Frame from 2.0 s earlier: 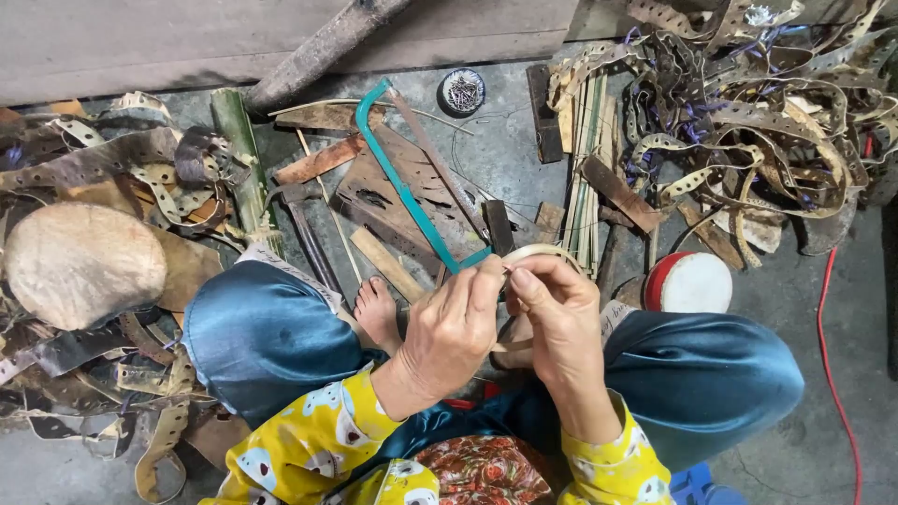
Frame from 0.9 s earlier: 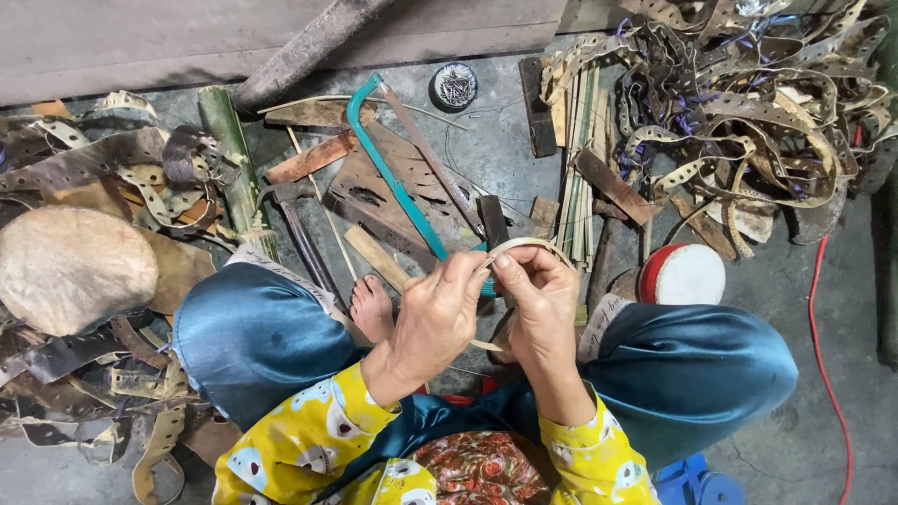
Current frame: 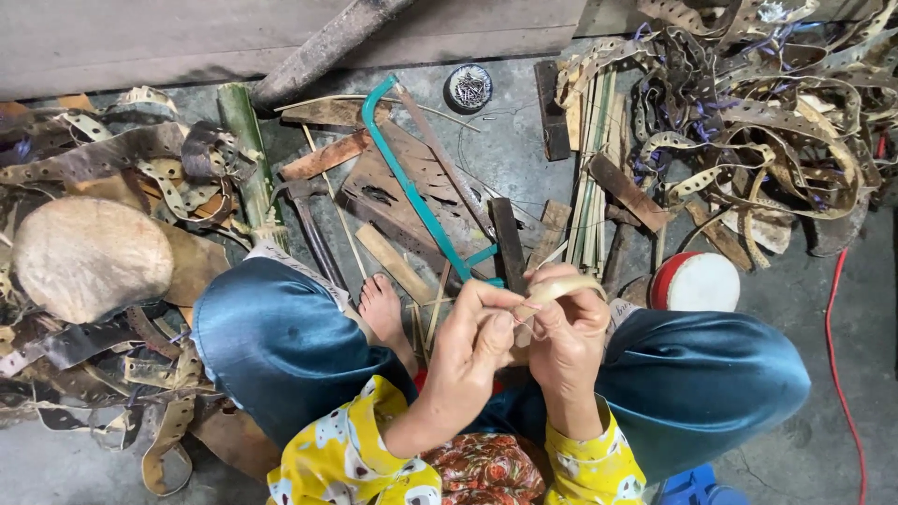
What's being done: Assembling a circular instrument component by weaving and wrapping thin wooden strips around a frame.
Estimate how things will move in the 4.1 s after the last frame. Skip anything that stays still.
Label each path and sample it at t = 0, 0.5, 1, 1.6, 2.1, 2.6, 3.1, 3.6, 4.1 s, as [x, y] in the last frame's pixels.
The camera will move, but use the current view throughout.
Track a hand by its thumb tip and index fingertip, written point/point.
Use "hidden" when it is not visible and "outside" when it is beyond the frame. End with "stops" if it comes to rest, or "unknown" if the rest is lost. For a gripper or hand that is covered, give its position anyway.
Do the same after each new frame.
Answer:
bamboo hoop with bound joint: [558, 302] [551, 308] [527, 271] [526, 278] [543, 300] [519, 338] [552, 312] [567, 326] [568, 333]
left hand: [510, 321]/[517, 306] [500, 295]/[503, 266] [499, 243]/[497, 236] [501, 245]/[503, 242] [504, 257]/[505, 252] [514, 275]/[529, 289] [514, 286]/[530, 279] [517, 290]/[521, 323] [516, 291]/[523, 321]
right hand: [534, 304]/[537, 299] [519, 287]/[516, 279] [503, 241]/[500, 242] [507, 243]/[508, 245] [502, 351]/[539, 263] [504, 303]/[541, 270] [532, 253]/[534, 265] [537, 262]/[535, 277] [530, 275]/[533, 290]

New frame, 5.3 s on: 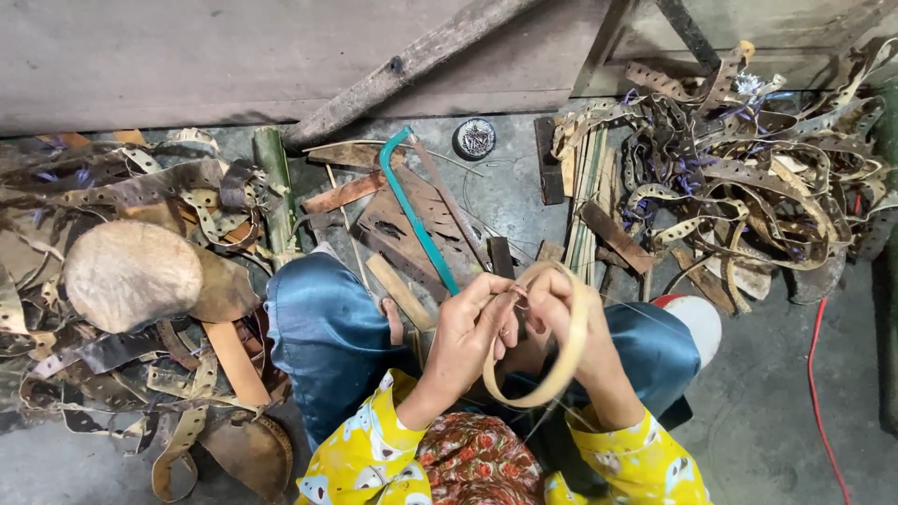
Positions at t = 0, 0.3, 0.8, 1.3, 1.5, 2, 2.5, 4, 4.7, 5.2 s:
bamboo hoop with bound joint: [536, 334] [502, 305] [565, 350] [555, 370] [535, 335] [543, 327] [537, 318] [548, 345] [548, 352] [546, 352]
left hand: [507, 292]/[523, 297] [512, 300]/[522, 298] [513, 307]/[521, 292] [516, 330]/[537, 305] [514, 324]/[532, 298] [524, 325]/[551, 289] [524, 319]/[537, 300] [532, 352]/[551, 326] [539, 365]/[557, 345] [540, 357]/[558, 342]
right hand: [529, 290]/[535, 327] [566, 272]/[553, 277] [527, 322]/[540, 288] [528, 351]/[529, 325] [638, 306]/[630, 283] [544, 318]/[545, 316] [545, 323]/[573, 286] [577, 365]/[574, 359] [570, 348]/[568, 346] [579, 355]/[570, 353]

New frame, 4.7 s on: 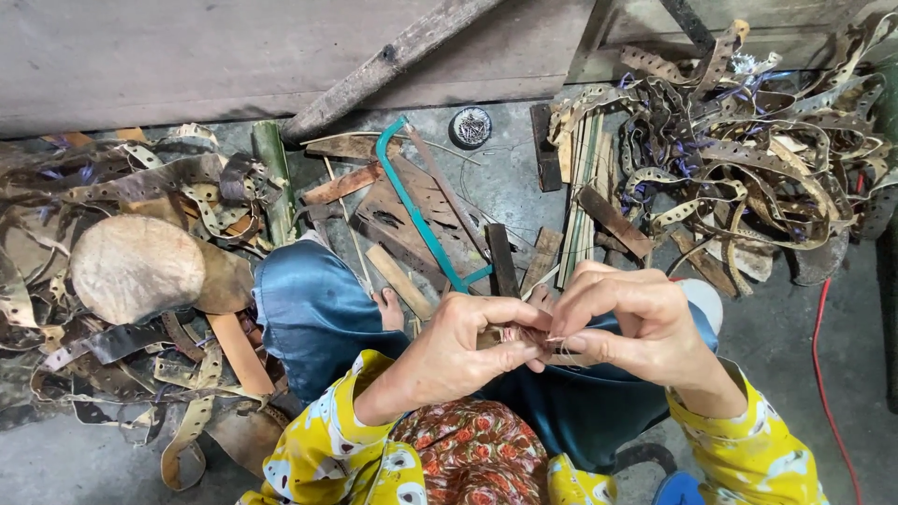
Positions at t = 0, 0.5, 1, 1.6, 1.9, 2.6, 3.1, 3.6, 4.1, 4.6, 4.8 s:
bamboo hoop with bound joint: [540, 344] [538, 343] [540, 344] [539, 345] [539, 347] [546, 354] [545, 354] [528, 311] [510, 297] [535, 309] [548, 321]
left hand: [533, 357]/[551, 336] [533, 349]/[551, 333] [532, 349]/[555, 335] [530, 360]/[556, 341] [530, 357]/[557, 336] [540, 364]/[559, 345] [541, 366]/[560, 345] [533, 349]/[555, 318] [533, 349]/[557, 304] [547, 347]/[560, 320] [553, 357]/[568, 331]
right hand: [561, 339]/[560, 337] [573, 346]/[563, 344] [581, 347]/[566, 348] [583, 376]/[579, 368] [578, 369]/[570, 357] [576, 369]/[568, 376] [572, 364]/[563, 360] [555, 350]/[556, 344] [543, 334]/[553, 317] [595, 388]/[631, 383] [583, 352]/[580, 359]

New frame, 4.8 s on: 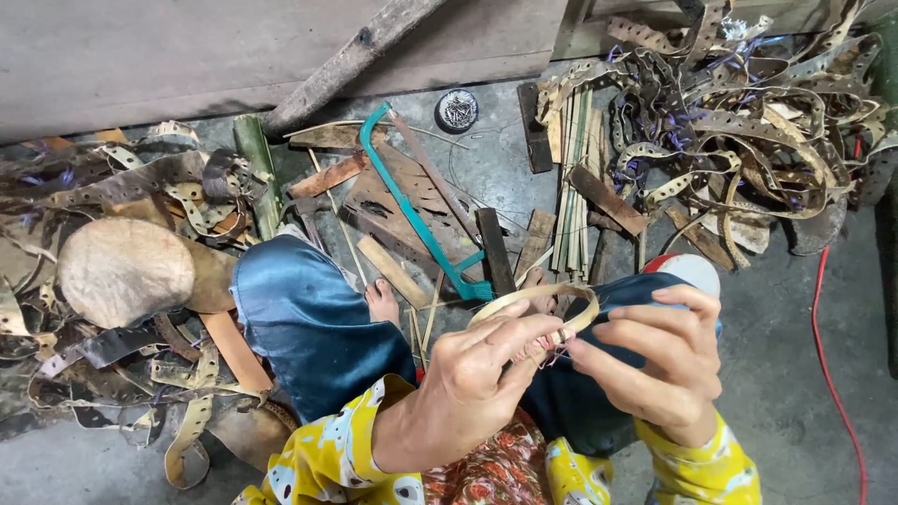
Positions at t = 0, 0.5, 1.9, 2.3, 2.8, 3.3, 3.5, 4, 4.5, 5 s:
bamboo hoop with bound joint: [536, 314] [536, 339] [501, 298] [529, 301] [511, 287] [517, 305] [508, 300] [522, 302] [520, 308] [518, 273]
left hand: [543, 351]/[557, 324] [548, 363]/[565, 344] [520, 326]/[528, 292] [520, 320]/[527, 298] [504, 304]/[516, 278] [472, 301]/[490, 327] [447, 270]/[466, 309] [473, 279]/[484, 316] [479, 276]/[482, 324] [472, 245]/[474, 289]
right hand: [576, 342]/[572, 350] [581, 357]/[576, 355] [529, 310]/[522, 303] [530, 335]/[531, 338] [548, 304]/[567, 247] [546, 281]/[529, 265] [573, 279]/[556, 246] [580, 266]/[559, 247] [570, 261]/[544, 249] [568, 239]/[542, 218]

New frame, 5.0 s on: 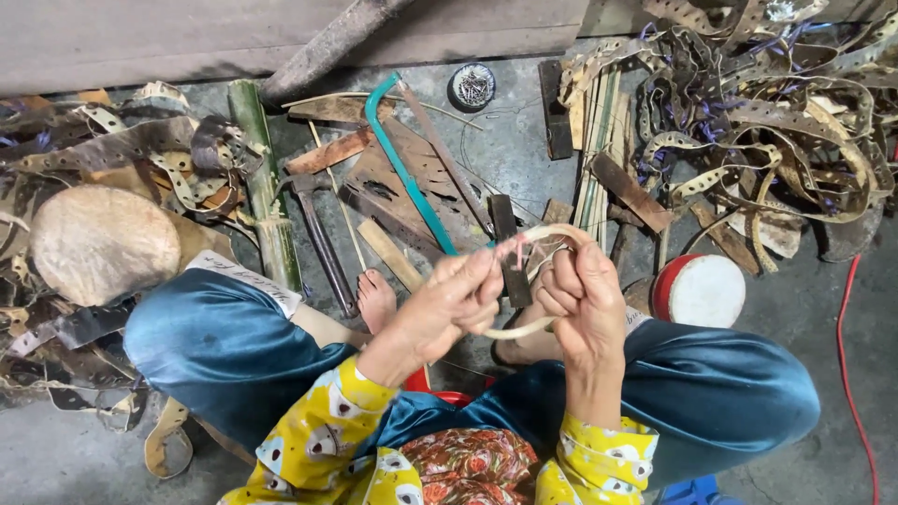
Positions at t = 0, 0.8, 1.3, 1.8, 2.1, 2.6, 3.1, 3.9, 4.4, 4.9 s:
bamboo hoop with bound joint: [533, 281] [391, 183] [241, 155] [249, 153] [271, 132] [304, 140] [345, 170] [335, 167] [305, 155] [294, 153]
flat bamboo strip: hidden [491, 307] [491, 307] [491, 307] [491, 307] [491, 307] [504, 332] [576, 278] [623, 246] [517, 224]
left hand: [484, 249]/[485, 297] [354, 181]/[375, 184] [142, 159]/[171, 163] [153, 157]/[180, 163] [179, 126]/[206, 134] [213, 132]/[244, 138] [260, 154]/[295, 164] [252, 148]/[290, 153] [214, 146]/[247, 152] [202, 148]/[236, 151]
right hand: [590, 246]/[563, 221] [604, 229]/[595, 205] [599, 244]/[615, 235] [449, 352]/[459, 353] [558, 259]/[572, 264] [550, 264]/[576, 280] [555, 267]/[559, 267] [648, 187]/[631, 195] [784, 222]/[740, 233] [608, 233]/[610, 233]

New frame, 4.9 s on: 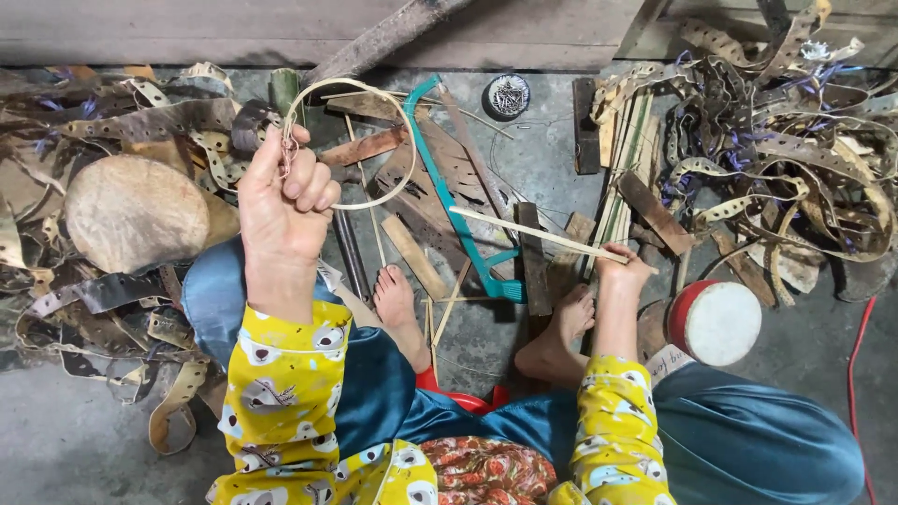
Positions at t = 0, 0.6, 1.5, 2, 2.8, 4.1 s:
bamboo hoop with bound joint: [351, 143] [316, 145] [308, 157] [319, 161] [361, 162] [465, 193]
thin curved bamboo strip: [421, 101] [421, 101] [421, 101] [421, 101] [436, 109] [719, 44]
left hand: [267, 130]/[298, 136] [231, 138]/[265, 141] [226, 152]/[257, 154] [229, 158]/[267, 161] [291, 168]/[318, 167] [431, 185]/[442, 190]
right hand: [629, 251]/[632, 252] [478, 241]/[469, 241] [465, 325]/[469, 312] [535, 163]/[537, 167] [518, 157]/[515, 147] [700, 145]/[702, 143]

